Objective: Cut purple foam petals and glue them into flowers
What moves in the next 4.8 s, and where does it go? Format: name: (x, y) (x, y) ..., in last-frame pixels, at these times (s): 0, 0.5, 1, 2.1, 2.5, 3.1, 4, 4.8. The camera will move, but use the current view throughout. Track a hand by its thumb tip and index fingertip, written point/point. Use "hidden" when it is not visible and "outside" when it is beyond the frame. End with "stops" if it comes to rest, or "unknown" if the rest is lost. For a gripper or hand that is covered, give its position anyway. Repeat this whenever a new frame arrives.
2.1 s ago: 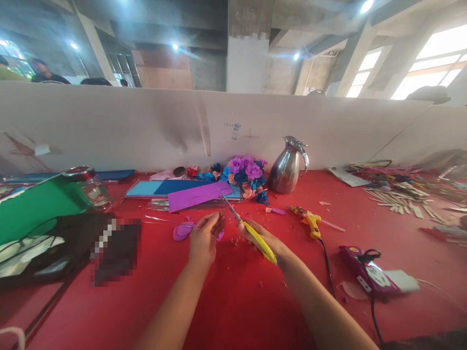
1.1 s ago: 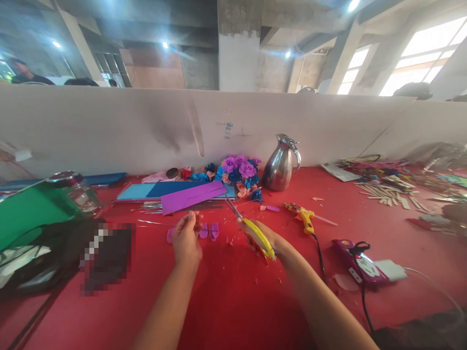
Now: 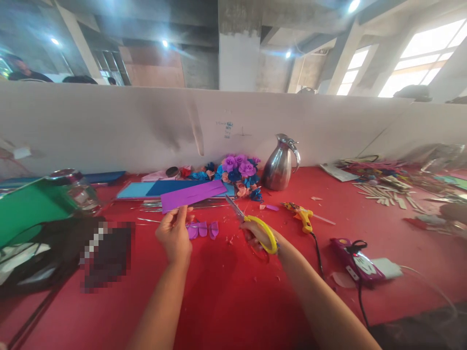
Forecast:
scissors with yellow and red handles: (249, 225) (243, 229) (240, 230) (243, 232) (242, 230) (258, 217) (273, 229) (273, 229)
left hand: (186, 207)/(187, 208) (175, 208)/(173, 213) (208, 211)/(204, 212) (214, 212)/(212, 214) (212, 211)/(211, 212) (203, 208)/(202, 210) (240, 233)/(240, 239) (199, 214)/(200, 215)
right hand: (239, 225)/(243, 231) (237, 221)/(236, 238) (234, 222)/(234, 239) (234, 222)/(238, 241) (233, 222)/(235, 239) (249, 211)/(251, 220) (235, 223)/(236, 226) (234, 234)/(230, 230)

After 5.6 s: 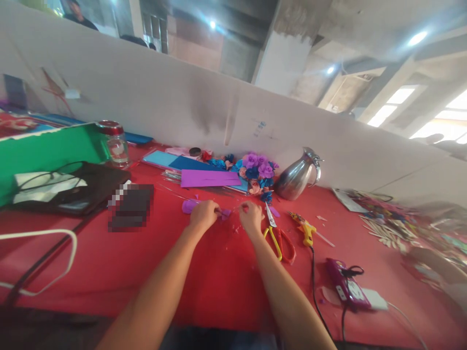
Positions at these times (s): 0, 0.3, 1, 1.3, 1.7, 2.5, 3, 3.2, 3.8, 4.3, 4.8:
yellow hot glue gun: (306, 229) (306, 229) (306, 229) (306, 229) (306, 229) (306, 229) (306, 229) (306, 229) (307, 224) (304, 213) (266, 233)
small purple foam petal: (225, 213) (225, 213) (226, 215) (232, 224) (238, 217) (245, 213) (242, 211) (244, 212) (235, 213) (218, 234) (212, 239)
left hand: (219, 213)/(221, 215) (216, 211)/(219, 211) (220, 213)/(226, 214) (237, 209)/(241, 217) (242, 215)/(238, 216) (245, 214)/(238, 214) (242, 211)/(236, 211) (244, 214)/(239, 212) (239, 209)/(233, 208) (224, 227)/(217, 226) (216, 232)/(211, 235)
right hand: (244, 208)/(242, 207) (239, 217)/(233, 216) (229, 235)/(225, 238) (241, 224)/(238, 227) (244, 220)/(242, 213) (247, 212)/(247, 212) (249, 211)/(247, 210) (248, 211)/(247, 213) (302, 221)/(307, 223) (293, 225)/(297, 220) (254, 254)/(257, 243)

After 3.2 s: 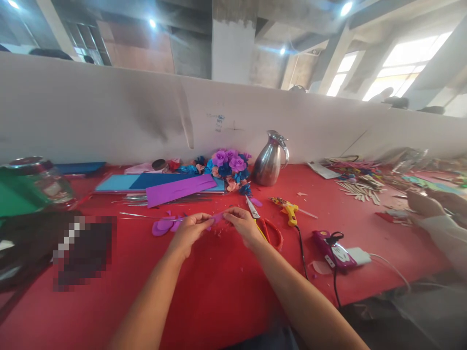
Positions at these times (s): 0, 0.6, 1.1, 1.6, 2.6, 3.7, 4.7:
yellow hot glue gun: (289, 209) (288, 207) (280, 199) (243, 237) (217, 256) (219, 255) (214, 258)
small purple foam petal: (217, 219) (208, 222) (191, 251) (190, 258) stops
left hand: (218, 220)/(215, 219) (212, 216)/(207, 217) (198, 242)/(191, 243) (194, 249)/(188, 254) stops
right hand: (223, 215)/(223, 217) (282, 206)/(287, 206) (271, 214)/(275, 208) (233, 262)/(236, 247) (215, 267)/(224, 277) (219, 264)/(228, 274) (215, 266)/(224, 273)

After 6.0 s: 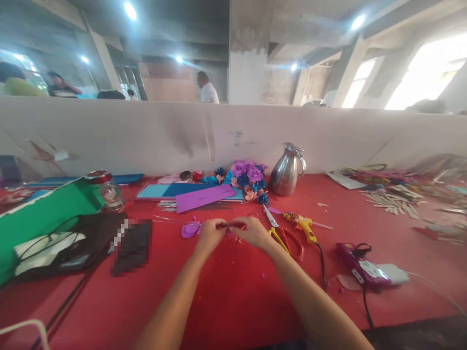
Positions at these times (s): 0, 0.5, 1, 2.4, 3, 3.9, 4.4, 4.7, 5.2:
small purple foam petal: (229, 229) (241, 221) (238, 223) (239, 228) stops
left hand: (232, 227)/(231, 229) (227, 220)/(230, 219) (237, 229)/(236, 226) (236, 227)/(233, 231) (237, 231)/(234, 231) stops

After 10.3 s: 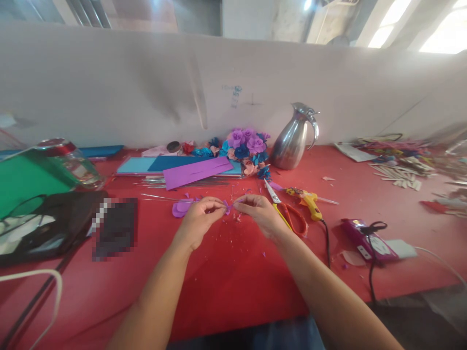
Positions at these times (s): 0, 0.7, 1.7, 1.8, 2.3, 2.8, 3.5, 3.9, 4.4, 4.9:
small purple foam petal: (228, 208) (228, 208) (228, 206) (228, 204) (228, 198) (226, 197) (232, 198) (233, 198) (234, 197) (237, 199)
left hand: (226, 209)/(227, 212) (227, 209)/(227, 209) (229, 213)/(227, 212) (228, 211)/(226, 210) (233, 210)/(228, 210) (233, 206)/(229, 207) (234, 207)/(233, 209) (233, 208)/(233, 212) (235, 209)/(233, 211) (238, 213)/(234, 215)
right hand: (234, 204)/(235, 207) (234, 202)/(235, 208) (233, 207)/(231, 202) (235, 206)/(233, 198) (228, 207)/(228, 206) (228, 208)/(227, 204) (232, 206)/(232, 208) (232, 206)/(233, 209) (238, 202)/(235, 199) (237, 202)/(235, 203)

